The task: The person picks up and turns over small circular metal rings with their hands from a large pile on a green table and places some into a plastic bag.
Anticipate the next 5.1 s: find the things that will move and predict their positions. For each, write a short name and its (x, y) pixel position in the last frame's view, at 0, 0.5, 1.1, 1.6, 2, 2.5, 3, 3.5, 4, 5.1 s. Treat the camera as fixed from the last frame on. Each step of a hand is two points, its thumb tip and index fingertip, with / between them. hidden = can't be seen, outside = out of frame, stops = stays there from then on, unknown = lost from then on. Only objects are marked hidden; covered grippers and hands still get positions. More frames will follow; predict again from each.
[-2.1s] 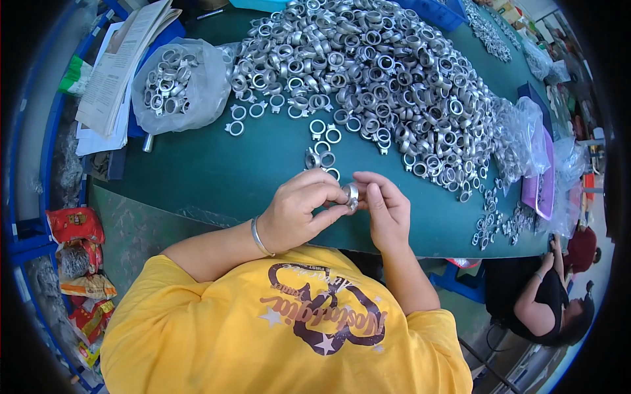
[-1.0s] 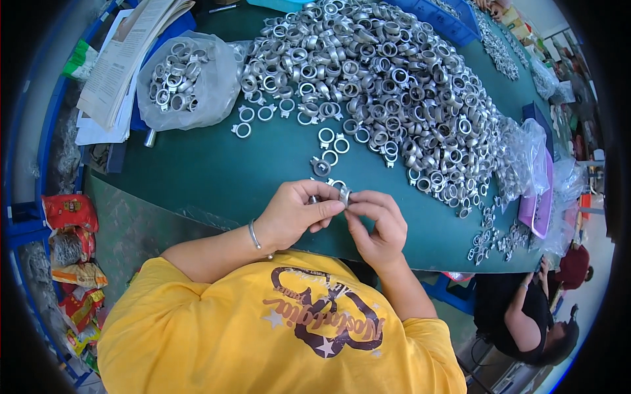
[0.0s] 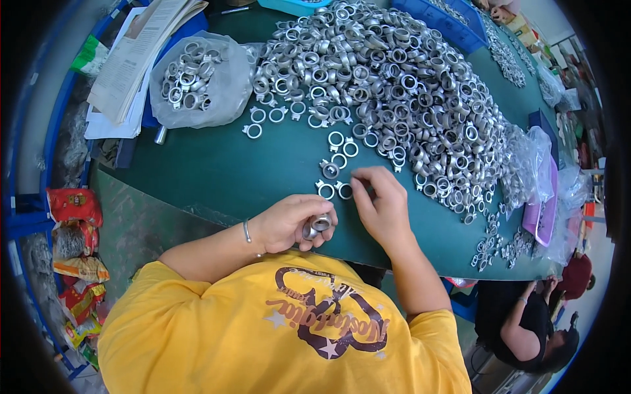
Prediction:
silver metal ring: (329, 169) (344, 188) (352, 203) (386, 204) hidden hidden hidden hidden hidden hidden
silver metal ring: (345, 190) (345, 190) (345, 190) (345, 190) (345, 190) (346, 193) (348, 203) (351, 214) (359, 208) (316, 208)
silver metal ring: (326, 191) (326, 191) (326, 191) (326, 191) (326, 191) (326, 191) (326, 191) (326, 191) (326, 191) (342, 204)
left hand: (324, 202)/(333, 219) (330, 198)/(332, 195) (339, 204)/(341, 205) (331, 203)/(332, 193) (323, 194)/(324, 191) (324, 199)/(324, 193) (342, 211)/(344, 210) (342, 227)/(344, 218) (335, 199)/(340, 206) (337, 215)/(336, 207)
right hand: (358, 183)/(358, 177) (344, 194)/(349, 183) (364, 202)/(354, 190) (392, 203)/(393, 195) (555, 184)/(557, 176) (353, 191)/(354, 182) (350, 203)/(347, 201) (371, 194)/(350, 200) (356, 222)/(363, 202) (350, 198)/(346, 190)

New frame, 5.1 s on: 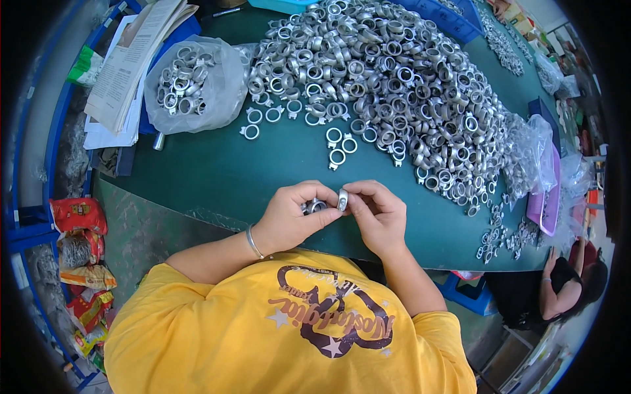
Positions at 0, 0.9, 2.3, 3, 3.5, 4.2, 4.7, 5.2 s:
silver metal ring: (337, 157) (337, 157) (346, 201) hidden hidden hidden hidden hidden
silver metal ring: (349, 145) (349, 145) (349, 145) (349, 143) (352, 174) (358, 200) (360, 201) (340, 198)
left hand: (338, 212)/(337, 204) (321, 198)/(330, 196) (335, 208)/(336, 202) (257, 130)/(268, 144) (207, 45)/(203, 45) (351, 212)/(352, 203) (348, 212)/(350, 205) (338, 199)/(342, 180)
right hand: (350, 195)/(346, 187) (349, 203)/(348, 194) (349, 212)/(345, 189) (353, 162)/(354, 149) (360, 182)/(359, 170) (357, 196)/(348, 193) (359, 198)/(355, 190) (351, 201)/(350, 195)

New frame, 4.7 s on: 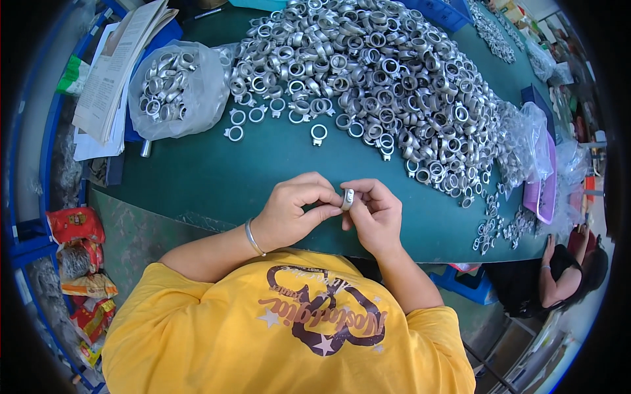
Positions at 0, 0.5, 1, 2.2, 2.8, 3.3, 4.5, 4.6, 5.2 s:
silver metal ring: (348, 199) (327, 197) hidden hidden hidden hidden hidden hidden hidden
silver metal ring: (318, 132) (318, 132) (327, 147) (254, 191) (228, 171) hidden hidden hidden hidden
silver metal ring: hidden hidden hidden hidden hidden hidden (393, 216) (391, 216) (376, 216)
left hand: (337, 211)/(338, 203) (325, 198)/(329, 178) (176, 85)/(176, 68) (258, 164)/(272, 173) (244, 162)/(251, 152) (298, 174)/(322, 150) (385, 229)/(384, 220) (383, 229)/(382, 221) (357, 204)/(363, 217)
right hand: (348, 195)/(343, 188) (339, 199)/(337, 193) (338, 152)/(336, 148) (275, 173)/(271, 161) (299, 162)/(293, 130) (333, 209)/(328, 178) (404, 222)/(407, 218) (407, 220)/(407, 213) (371, 229)/(381, 219)

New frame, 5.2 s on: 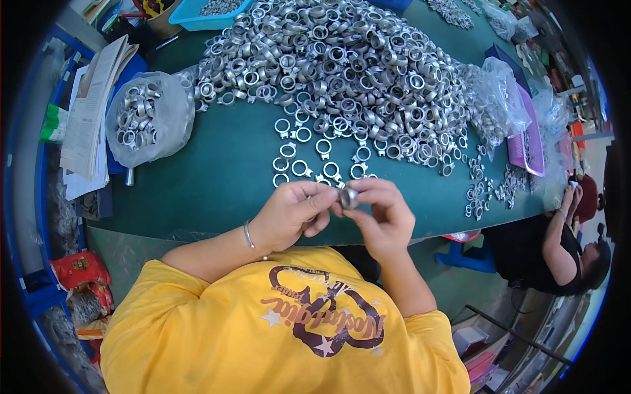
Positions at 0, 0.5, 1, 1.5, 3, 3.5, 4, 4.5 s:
silver metal ring: (348, 198) (307, 190) hidden hidden hidden hidden hidden hidden
silver metal ring: (358, 170) (371, 180) (353, 203) (349, 208) hidden hidden hidden hidden
silver metal ring: (358, 171) (358, 171) (358, 171) (358, 171) (351, 187) (356, 196) (353, 196) hidden
left hand: (327, 190)/(337, 202) (326, 189)/(328, 189) (349, 208)/(351, 205) (351, 221)/(350, 211) (342, 198)/(342, 196) (348, 205)/(350, 201) (345, 209)/(343, 199) (329, 200)/(330, 194)
right hand: (346, 212)/(353, 199) (367, 186)/(376, 170) (348, 219)/(355, 194) (355, 215)/(354, 191) (360, 188)/(361, 184) (370, 195)/(361, 186) (362, 202)/(359, 191) (526, 119)/(527, 110)

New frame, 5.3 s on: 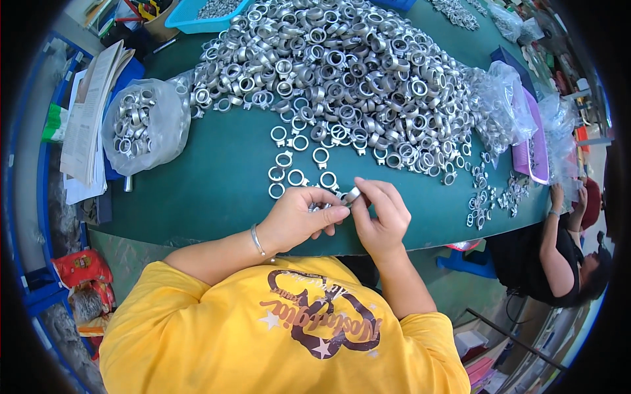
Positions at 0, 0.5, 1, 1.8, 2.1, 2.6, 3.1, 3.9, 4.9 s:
silver metal ring: (351, 195) (347, 211) (349, 216) hidden hidden hidden hidden hidden hidden
silver metal ring: (344, 198) (344, 198) (344, 198) (349, 200) (345, 201) (353, 202) (353, 202) (355, 196) (284, 196)
left hand: (342, 211)/(342, 210) (341, 220)/(341, 216) (340, 227)/(340, 220) (195, 127)/(199, 128) (135, 99)/(132, 97) (151, 95)/(145, 97) (281, 159)/(274, 157) (340, 212)/(340, 199) (314, 202)/(310, 192)
right hand: (359, 192)/(361, 183) (349, 216)/(351, 212) (359, 207)/(344, 200) (354, 204)/(359, 194) (355, 198)/(356, 194) (357, 199)/(353, 193) (358, 198)/(356, 190) (361, 208)/(367, 186) (334, 184)/(333, 174)

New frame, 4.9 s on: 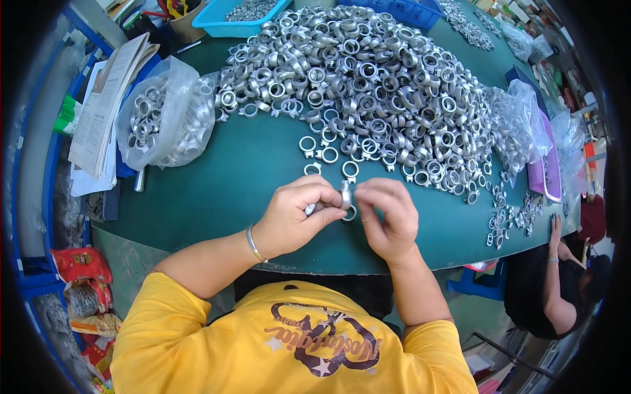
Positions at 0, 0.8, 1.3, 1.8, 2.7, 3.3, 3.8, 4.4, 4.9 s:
silver metal ring: (345, 194) (347, 204) (312, 191) hidden hidden hidden hidden hidden hidden
silver metal ring: (350, 169) (350, 169) (348, 170) (341, 176) (337, 185) hidden hidden hidden hidden
silver metal ring: (329, 155) (329, 155) (329, 155) (329, 155) (329, 155) (329, 155) (333, 162) (328, 168) (333, 178)
left hand: (342, 216)/(339, 205) (336, 213)/(339, 199) (318, 170)/(323, 169) (330, 190)/(328, 191) (327, 197)/(326, 184) (192, 107)/(207, 108) (214, 90)/(209, 86) (320, 182)/(322, 173) (323, 187)/(328, 175)
right hand: (363, 198)/(365, 187) (348, 212)/(356, 196) (364, 176)/(351, 165) (349, 178)/(357, 170) (341, 188)/(337, 172) (353, 150)/(357, 145) (341, 162)/(344, 155) (344, 174)/(348, 164) (340, 173)/(336, 162)

